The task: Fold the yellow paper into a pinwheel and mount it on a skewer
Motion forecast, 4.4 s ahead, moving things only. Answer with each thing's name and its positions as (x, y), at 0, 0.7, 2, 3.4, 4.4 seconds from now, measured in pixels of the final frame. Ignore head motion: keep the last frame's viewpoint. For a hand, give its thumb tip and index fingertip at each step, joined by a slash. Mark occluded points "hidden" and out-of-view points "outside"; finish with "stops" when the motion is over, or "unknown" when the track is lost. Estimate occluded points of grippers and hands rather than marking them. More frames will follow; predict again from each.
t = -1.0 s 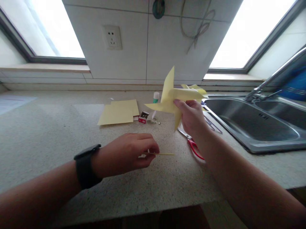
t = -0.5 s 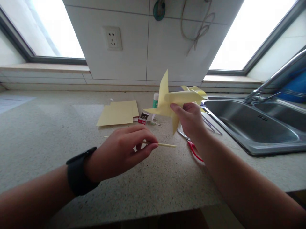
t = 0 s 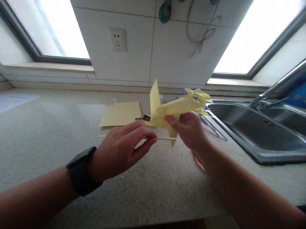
yellow paper pinwheel: (165, 116) (160, 125) (163, 122) (162, 121) (161, 122)
thin yellow skewer: (160, 138) (160, 137) (158, 132) stops
left hand: (154, 141)/(154, 139) (151, 139)/(153, 136) (150, 137)/(151, 135) (149, 136)/(150, 132) (150, 135)/(150, 132)
right hand: (165, 117)/(164, 116) (163, 135)/(168, 134) (169, 129)/(166, 119) (174, 125)/(173, 116) (174, 124)/(169, 117)

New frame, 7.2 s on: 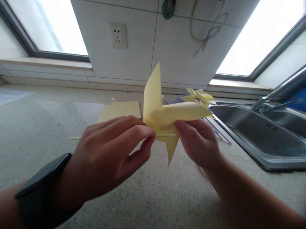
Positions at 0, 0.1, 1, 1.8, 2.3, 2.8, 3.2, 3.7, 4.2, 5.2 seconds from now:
right hand: (176, 122)/(171, 117) (174, 123)/(169, 117) (171, 128)/(167, 123) (175, 128)/(169, 121) (174, 127)/(166, 121) (173, 125)/(165, 120) (173, 125)/(163, 121) (172, 125)/(163, 122) (171, 124)/(161, 124) (170, 125)/(165, 120)

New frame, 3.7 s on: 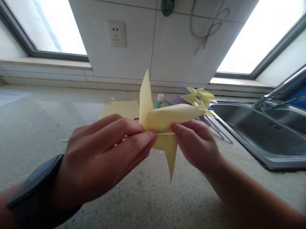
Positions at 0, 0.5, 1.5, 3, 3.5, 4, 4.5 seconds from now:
left hand: (148, 142)/(154, 139) (150, 141)/(153, 138) (150, 141)/(147, 142) (147, 139)/(151, 140) (148, 140)/(151, 142) (146, 140)/(151, 142) (147, 140)/(149, 140)
right hand: (172, 125)/(162, 122) (170, 123)/(160, 123) (170, 124)/(164, 120) (170, 124)/(158, 125) (170, 124)/(159, 127) (168, 124)/(162, 131) (169, 123)/(161, 127)

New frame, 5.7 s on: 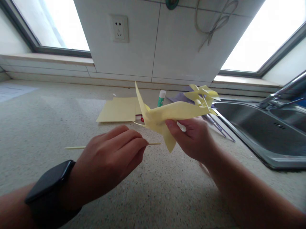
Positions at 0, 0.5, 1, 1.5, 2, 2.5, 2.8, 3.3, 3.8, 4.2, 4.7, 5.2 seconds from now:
yellow paper pinwheel: (157, 120) (145, 134) (141, 137) (139, 139) (141, 141) (142, 141) (143, 141) (141, 141) (141, 141) (142, 141) stops
thin yellow skewer: (149, 144) (122, 150) (122, 150) (123, 152) (141, 149) stops
left hand: (142, 149)/(148, 148) (134, 150)/(138, 147) (131, 149)/(136, 147) (131, 153)/(136, 149) (131, 155)/(137, 151) (130, 156)/(135, 153) (132, 155)/(136, 153) (132, 154)/(135, 152) (133, 154)/(136, 152) (133, 153)/(137, 151) (133, 152)/(138, 152) (133, 154)/(138, 155)
right hand: (166, 122)/(165, 130) (152, 133)/(158, 148) (149, 134)/(141, 136) (139, 148)/(139, 134) (148, 151)/(142, 129) (148, 150)/(143, 136) (148, 149)/(142, 136) (144, 152)/(142, 132) unknown

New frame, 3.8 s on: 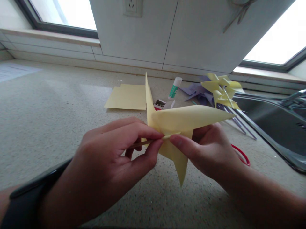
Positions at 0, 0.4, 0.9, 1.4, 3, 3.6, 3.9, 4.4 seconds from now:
yellow paper pinwheel: (166, 129) (166, 129) (166, 129) (166, 129) hidden (166, 123) stops
thin yellow skewer: (165, 137) (166, 139) (167, 138) (166, 137) (146, 140) (163, 128) stops
left hand: (155, 144)/(158, 141) (155, 143)/(162, 141) (156, 142)/(162, 143) (156, 144)/(162, 145) (158, 141)/(160, 139) (157, 136)/(158, 133) (157, 136)/(157, 135) (155, 136)/(157, 136)

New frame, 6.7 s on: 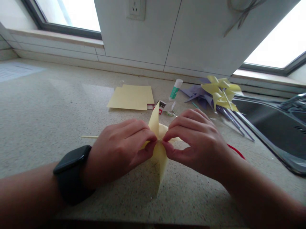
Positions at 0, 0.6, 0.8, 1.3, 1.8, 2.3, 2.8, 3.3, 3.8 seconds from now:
yellow paper pinwheel: (160, 139) (159, 139) (160, 139) (161, 135) (162, 136) (166, 136) (167, 114) (168, 116) (173, 126)
thin yellow skewer: (159, 141) (159, 141) (159, 140) (157, 134) (158, 134) (156, 129) (139, 142) (114, 162) (114, 167)
left hand: (155, 143)/(153, 141) (155, 143)/(154, 142) (155, 144)/(153, 142) (152, 140)/(152, 137) (151, 140)/(152, 137) (151, 134)/(152, 132) (148, 115)/(152, 117) (160, 125)/(163, 130) (161, 132)/(164, 136)
right hand: (165, 139)/(166, 141) (166, 138)/(167, 142) (166, 140)/(166, 141) (170, 134)/(170, 135) (175, 135)/(174, 136) (184, 128)/(179, 125) (204, 102)/(207, 79) (205, 102)/(197, 92) (203, 96)/(191, 107)

